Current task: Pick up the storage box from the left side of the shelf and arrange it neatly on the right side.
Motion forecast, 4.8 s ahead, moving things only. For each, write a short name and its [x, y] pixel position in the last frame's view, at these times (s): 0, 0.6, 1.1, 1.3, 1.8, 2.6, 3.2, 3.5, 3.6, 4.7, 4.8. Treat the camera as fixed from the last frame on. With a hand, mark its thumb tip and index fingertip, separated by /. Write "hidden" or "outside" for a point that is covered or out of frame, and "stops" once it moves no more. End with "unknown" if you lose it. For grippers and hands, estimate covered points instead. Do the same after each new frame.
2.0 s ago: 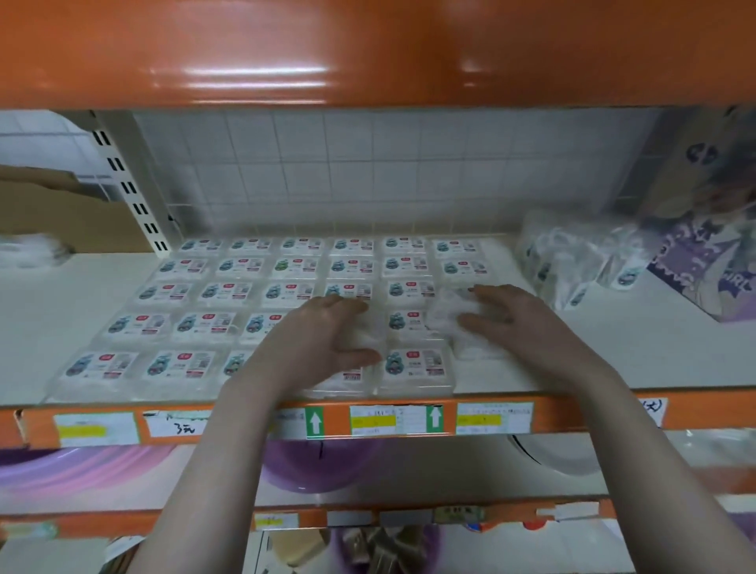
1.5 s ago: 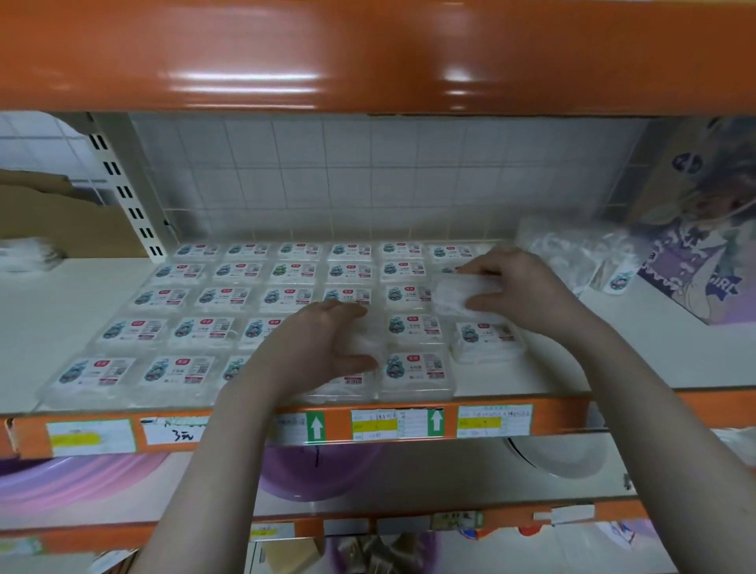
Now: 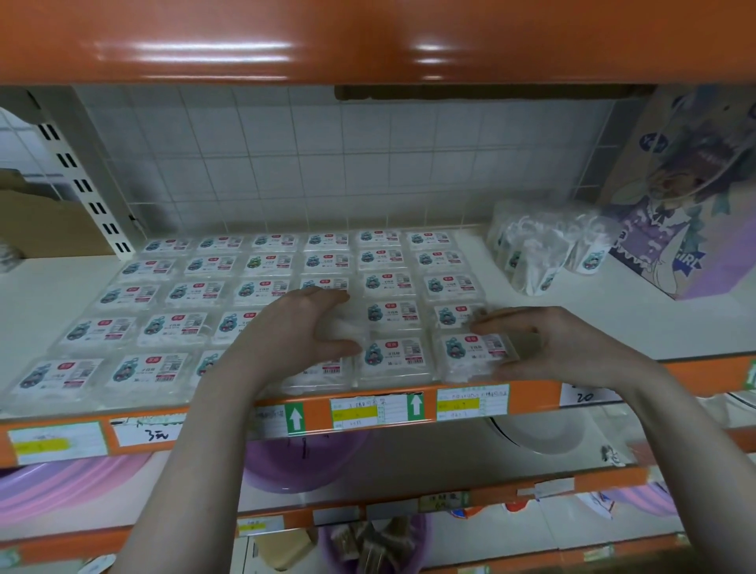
clear flat plastic box with label: [339, 322] [337, 323] [282, 340] [220, 356] [66, 348] [111, 317] [78, 306] [96, 294] [101, 290] [109, 305] [108, 306]
left hand: [361, 346]/[352, 285] [358, 349]/[345, 287] [306, 366]/[284, 305] [253, 379]/[233, 317] [94, 370]/[90, 303] [129, 341]/[139, 281] [91, 300]/[94, 299] [100, 275]/[117, 263] [110, 290]/[128, 265] [102, 323]/[126, 273] [102, 322]/[128, 274]
right hand: [490, 372]/[464, 327] [467, 352]/[452, 316] [401, 317]/[402, 298] [345, 321]/[349, 298] [196, 312]/[211, 288] [200, 310]/[217, 294] [200, 310]/[217, 295] [201, 312]/[216, 296] [203, 312]/[218, 297] stops

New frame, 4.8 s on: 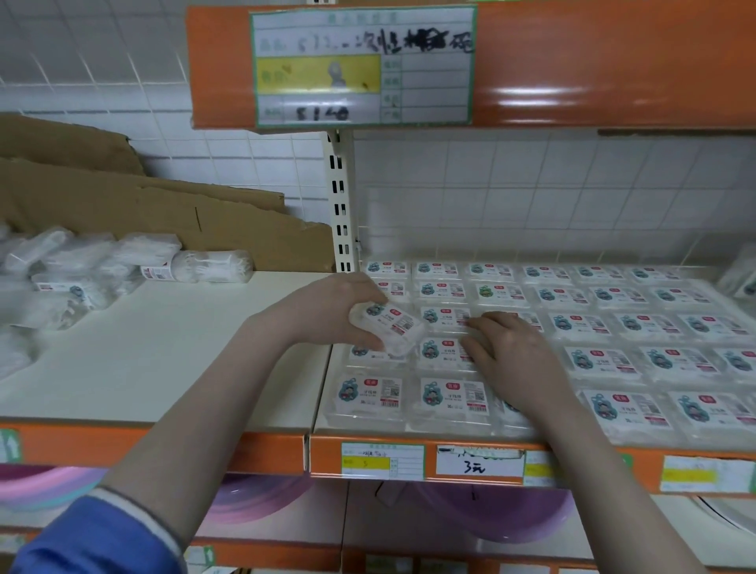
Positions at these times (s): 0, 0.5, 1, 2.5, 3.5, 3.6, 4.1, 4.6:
clear flat plastic box with label: [389, 325] [397, 306] [395, 271] [383, 261] stops
left hand: [386, 341]/[393, 295] [403, 325]/[407, 284] [404, 287]/[395, 256] [350, 286]/[342, 262] [130, 430]/[103, 407] [105, 407]/[80, 390] [94, 300]/[81, 275] [108, 291]/[103, 263]
right hand: [467, 342]/[470, 327] [466, 336]/[467, 319] [466, 338]/[466, 322] [463, 331]/[470, 319] [293, 380]/[306, 348] [251, 359]/[273, 332] [205, 303]/[213, 276] [248, 291]/[240, 259]

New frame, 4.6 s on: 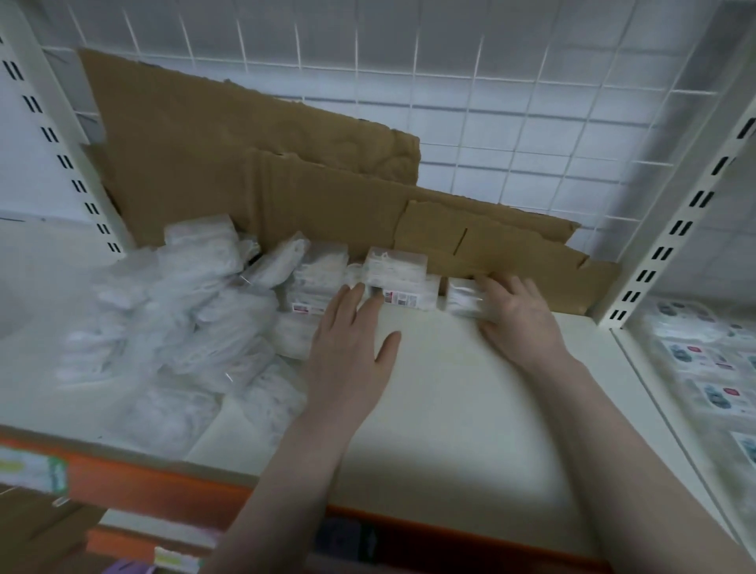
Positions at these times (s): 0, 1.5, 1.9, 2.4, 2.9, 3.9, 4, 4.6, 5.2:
clear round plastic container with label: [472, 298] [493, 303] [541, 325] outside outside outside outside outside outside
clear flat plastic box with label: [396, 267] [401, 277] [419, 290] [620, 384] outside outside outside outside outside
left hand: [393, 327]/[378, 290] [410, 301]/[394, 260] [436, 315]/[420, 274] [637, 410]/[629, 331] outside outside outside outside outside
right hand: [496, 329]/[483, 288] [493, 307]/[497, 264] [534, 317]/[545, 280] outside outside outside stops

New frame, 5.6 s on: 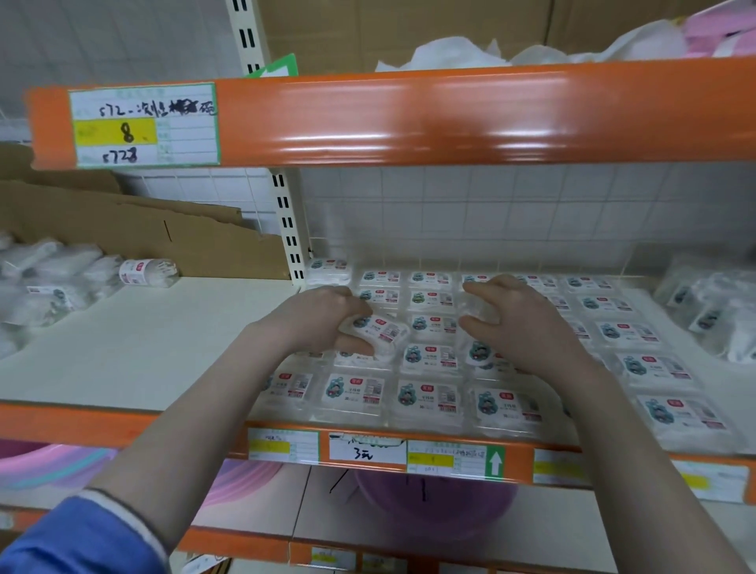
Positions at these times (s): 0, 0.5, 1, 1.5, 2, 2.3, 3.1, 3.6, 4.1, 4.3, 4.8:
clear round plastic container with label: [480, 329] [481, 331] [479, 330] [480, 330] [480, 331] [492, 332] [618, 393] outside outside outside outside
clear flat plastic box with label: [376, 333] [378, 332] [379, 285] [385, 266] [386, 272] stops
left hand: [376, 347]/[374, 306] [380, 346]/[393, 307] [383, 300]/[387, 267] [392, 274]/[393, 249] [391, 281]/[392, 258] [391, 280]/[387, 258] [469, 338]/[465, 306] [592, 368]/[577, 333] [708, 363]/[675, 338] [702, 362]/[668, 333] [680, 364]/[652, 360]
right hand: [460, 314]/[462, 278] [459, 315]/[462, 276] [459, 314]/[463, 276] [457, 312]/[462, 274] [457, 312]/[464, 272] [474, 314]/[482, 272] [595, 374]/[621, 325] outside outside outside outside

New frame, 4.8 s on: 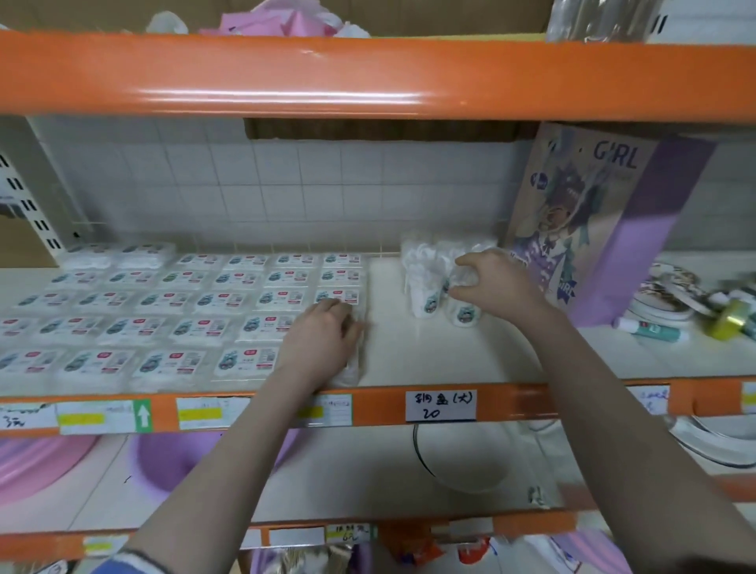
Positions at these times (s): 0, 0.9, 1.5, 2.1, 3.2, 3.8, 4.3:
left hand: [355, 319]/[348, 319] [354, 318]/[349, 317] [356, 317]/[351, 314] [346, 334]/[322, 335] outside outside outside
right hand: [450, 291]/[457, 262] [461, 287]/[460, 257] [459, 284]/[460, 252] [453, 330]/[458, 309] [90, 445]/[131, 404] outside outside

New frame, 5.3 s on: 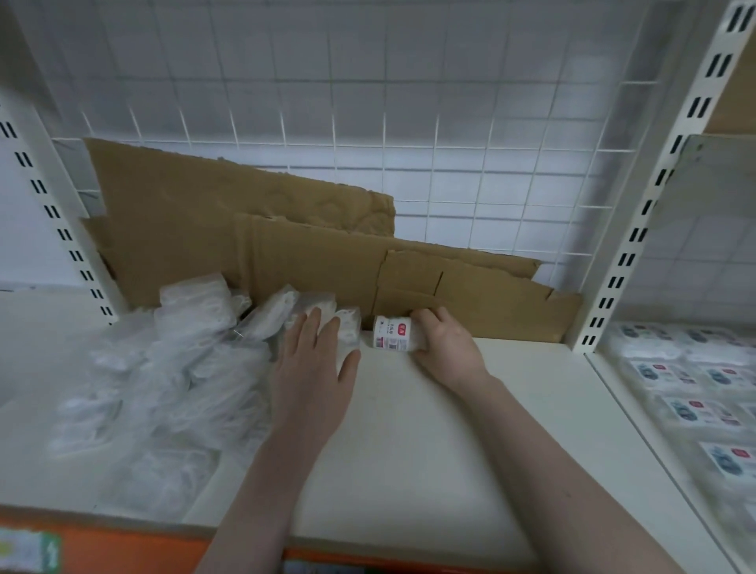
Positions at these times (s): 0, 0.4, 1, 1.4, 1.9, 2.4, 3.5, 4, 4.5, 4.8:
clear round plastic container with label: [402, 334] [442, 339] [466, 344] [469, 342] [474, 344] [490, 339] outside outside outside outside
clear flat plastic box with label: [313, 309] [313, 309] [313, 309] [321, 316] [323, 317] [335, 318] outside outside outside outside
left hand: [349, 359]/[331, 329] [353, 353]/[336, 324] [356, 323]/[329, 291] [344, 341]/[331, 329] [342, 327]/[326, 310] [355, 330]/[336, 310] outside outside outside outside
right hand: [417, 347]/[413, 318] [448, 351]/[455, 319] [464, 348]/[472, 313] [467, 347]/[475, 313] [472, 348]/[481, 315] [483, 336]/[500, 307] outside outside outside outside

